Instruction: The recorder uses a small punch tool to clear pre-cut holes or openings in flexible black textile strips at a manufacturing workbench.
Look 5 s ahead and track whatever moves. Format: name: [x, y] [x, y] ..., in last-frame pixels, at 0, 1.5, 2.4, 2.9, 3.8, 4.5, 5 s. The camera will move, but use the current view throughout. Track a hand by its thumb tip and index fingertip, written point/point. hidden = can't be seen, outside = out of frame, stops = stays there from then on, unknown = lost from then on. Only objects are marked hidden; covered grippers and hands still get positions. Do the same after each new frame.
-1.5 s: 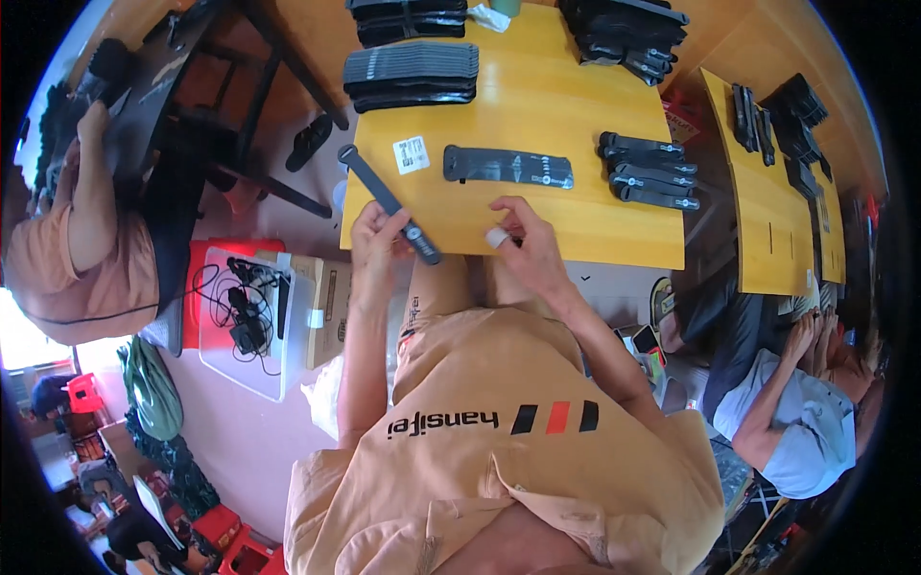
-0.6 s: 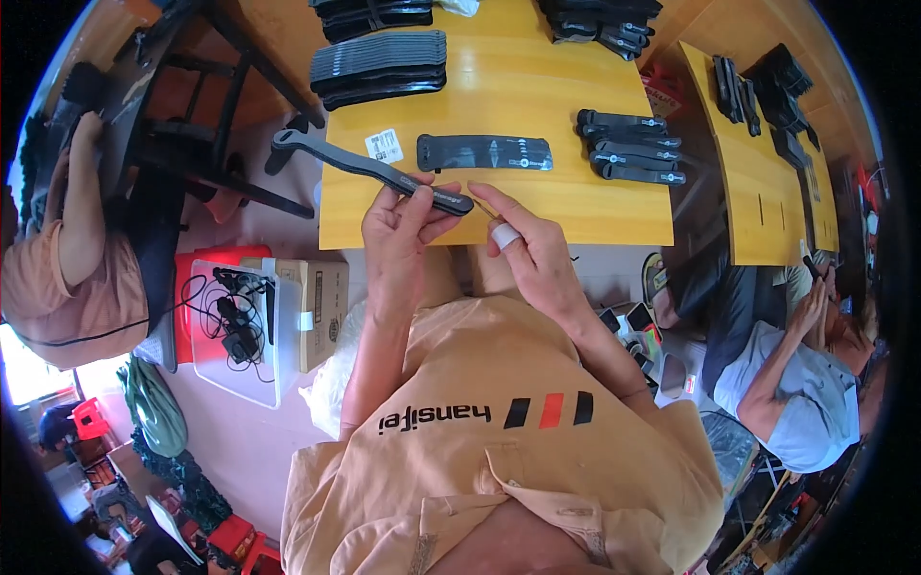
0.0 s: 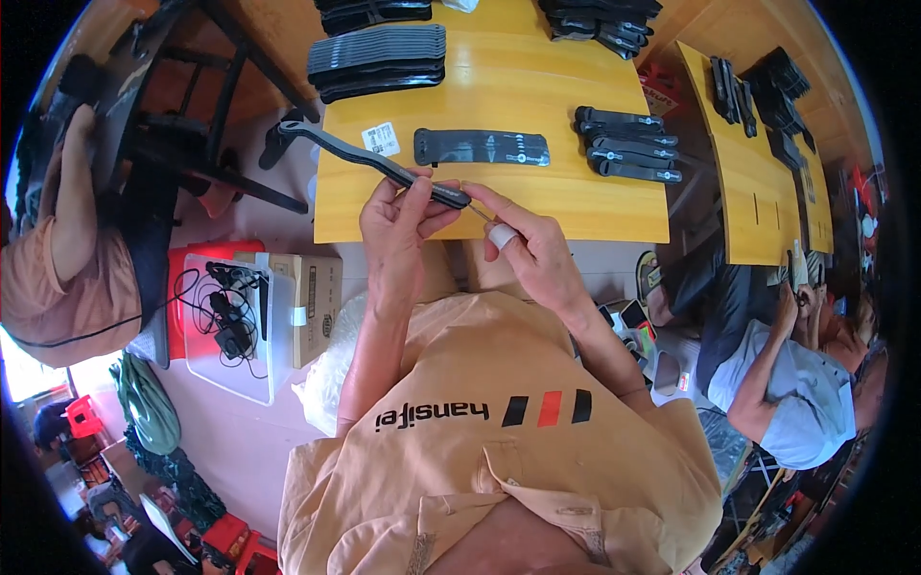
black textile strap stack: [374, 161] [371, 172] [360, 173] [360, 172] [378, 242] [366, 240] [397, 247]
yellow-handled punch tool: [491, 223] [490, 224] [491, 218] [490, 218] [482, 213] [462, 194] hidden
left hand: [421, 179]/[426, 172] [426, 180]/[441, 177] [437, 186]/[438, 177] [441, 187]/[440, 177] [452, 201]/[439, 183] [438, 188]/[422, 167] [435, 166]/[438, 153]
right hand: [498, 229]/[470, 186] [497, 226]/[471, 190] [503, 223]/[476, 185] [504, 222]/[476, 186] [491, 220]/[469, 180] [466, 206]/[454, 160] [467, 200]/[454, 152]

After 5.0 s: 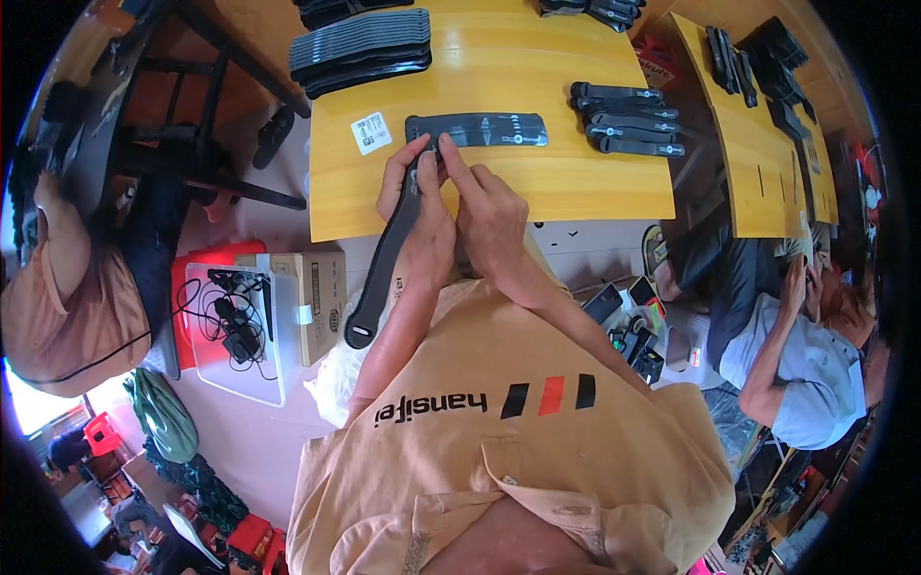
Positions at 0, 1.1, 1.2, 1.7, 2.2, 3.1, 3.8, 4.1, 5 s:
black textile strap stack: [394, 241] [357, 188] [361, 184] [374, 172] [359, 192] [376, 153] [430, 137] [445, 143] [503, 189]
yellow-handled punch tool: hidden [474, 203] [474, 210] [477, 214] [473, 205] [475, 207] [487, 212] [490, 219] [536, 244]
left hand: [428, 156]/[429, 141] [434, 185]/[441, 189] [437, 191]/[442, 197] [444, 194]/[448, 203] [444, 180]/[451, 183] [443, 181]/[449, 194] [468, 203]/[458, 223] [463, 200]/[454, 227] [473, 221]/[469, 248]
right hand: [464, 187]/[447, 139] [487, 205]/[452, 187] [486, 211]/[455, 193] [490, 219]/[455, 200] [484, 207]/[462, 178] [484, 209]/[463, 191] [490, 214]/[468, 199] [496, 226]/[471, 209] [535, 197]/[541, 221]

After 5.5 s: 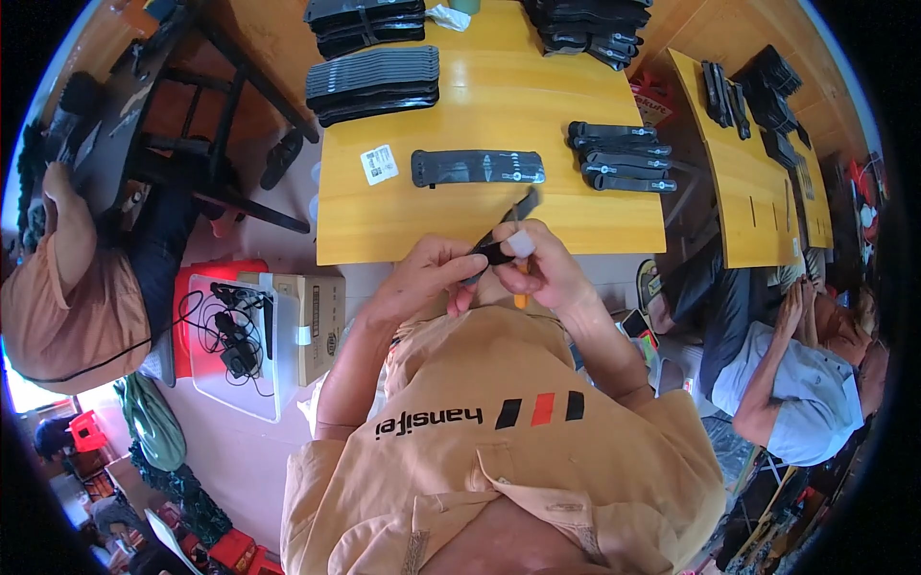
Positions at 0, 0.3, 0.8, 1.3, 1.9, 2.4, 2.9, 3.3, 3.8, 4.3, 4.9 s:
black textile strap stack: [504, 226] [478, 257] [327, 219] [355, 216] stops
black textile strap with logo: [495, 253] [549, 202] [710, 129] [614, 141] [443, 220] [462, 220] [483, 194] [479, 186] stops
yellow-handled punch tool: [521, 273] [599, 226] [707, 168] [659, 182] [562, 246] [560, 227] [566, 199] [560, 189] stops
left hand: [481, 253]/[474, 282] [432, 284]/[426, 312] [323, 274]/[339, 294] [341, 259]/[352, 280] [458, 219]/[474, 217] [423, 211]/[433, 203] [413, 192]/[415, 188] [416, 185]/[413, 187] stops
right hand: [512, 231]/[513, 253] [622, 161]/[621, 172] [744, 133]/[730, 138] [640, 176]/[642, 166] [534, 242]/[524, 221] [532, 225]/[529, 224] [542, 194]/[539, 193] [541, 188]/[540, 186] stops

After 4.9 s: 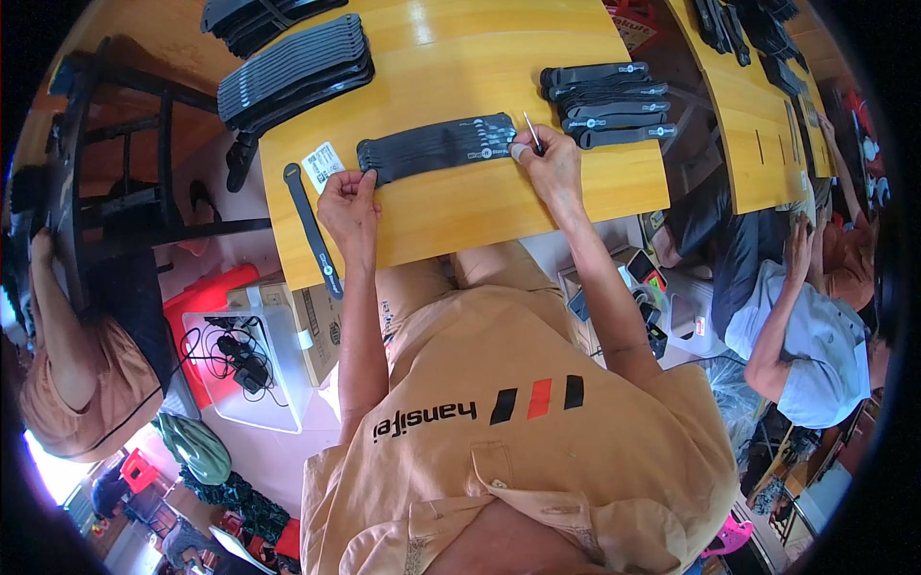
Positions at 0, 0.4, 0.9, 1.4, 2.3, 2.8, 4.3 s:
yellow-handled punch tool: [537, 147] [539, 145] [538, 145] [534, 143] [505, 100] [506, 103] [508, 214]
left hand: [371, 171]/[367, 178] [371, 171]/[367, 178] [371, 171]/[365, 180] [371, 173]/[356, 177] [455, 150]/[421, 111] [443, 162]/[411, 119] [384, 234]/[393, 230]
right hand: [516, 147]/[519, 145] [517, 147]/[519, 145] [517, 147]/[519, 145] [515, 145]/[520, 144] [478, 91]/[483, 85] [476, 93]/[479, 87] [502, 207]/[518, 211]

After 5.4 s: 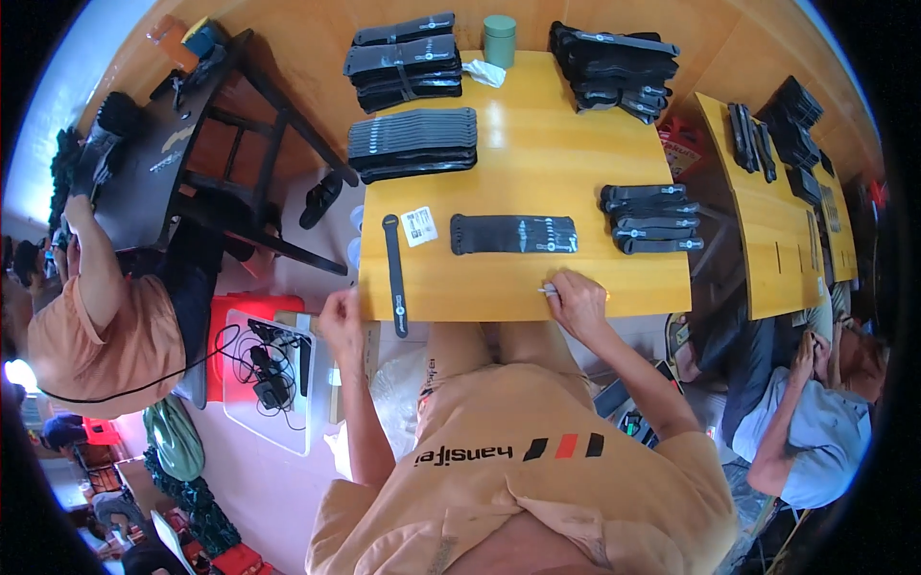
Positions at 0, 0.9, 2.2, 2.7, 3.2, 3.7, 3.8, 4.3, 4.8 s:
black textile strap stack: [396, 276] [428, 266] [401, 280] [423, 322] [447, 339] [427, 327] [414, 314] [411, 292] [429, 292]
yellow-handled punch tool: [553, 292] [515, 340] [521, 304] [517, 301] [510, 284] [513, 276] [510, 277] [512, 305] [513, 330]
left hand: [355, 290]/[353, 295] [444, 268]/[443, 256] [478, 278]/[467, 263] [482, 269]/[484, 260] [494, 271]/[488, 252] [487, 272]/[485, 258] [480, 271]/[479, 259] [472, 312]/[474, 306] [473, 303]/[477, 310]
right hand: [550, 285]/[558, 286] [486, 315]/[480, 298] [527, 313]/[518, 268] [527, 299]/[512, 257] [512, 289]/[507, 255] [515, 282]/[515, 242] [520, 281]/[512, 242] [525, 321]/[487, 307] [516, 334]/[493, 317]

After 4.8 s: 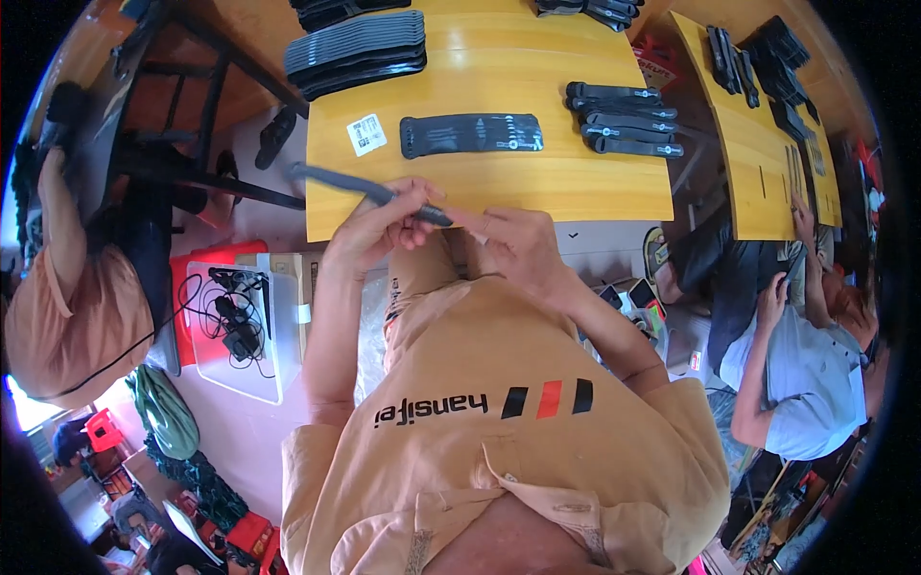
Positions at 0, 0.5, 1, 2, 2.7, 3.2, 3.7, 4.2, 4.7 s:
black textile strap stack: [371, 191] [410, 150] [440, 151] [430, 237] [338, 180] stops
black textile strap with logo: hidden hidden hidden [601, 155] [600, 58] [475, 121] [441, 195] [467, 185] [474, 172]
yellow-handled punch tool: [475, 233] [482, 225] [485, 230] [672, 177] [678, 118] [593, 204] [553, 208] [568, 184] [570, 169]
left hand: [426, 204]/[432, 213] [464, 208]/[462, 230] [455, 210]/[454, 244] [330, 284]/[327, 299] [344, 226]/[365, 248] [436, 229]/[469, 237] [467, 186]/[481, 180] [404, 177]/[410, 172] [400, 171]/[399, 168]
right hand: [479, 237]/[450, 218] [494, 229]/[466, 206] [493, 235]/[466, 223] [700, 119]/[691, 122] [662, 109]/[657, 101] [561, 196]/[551, 181] [525, 210]/[519, 205] [545, 186]/[538, 182] [545, 171]/[545, 173]

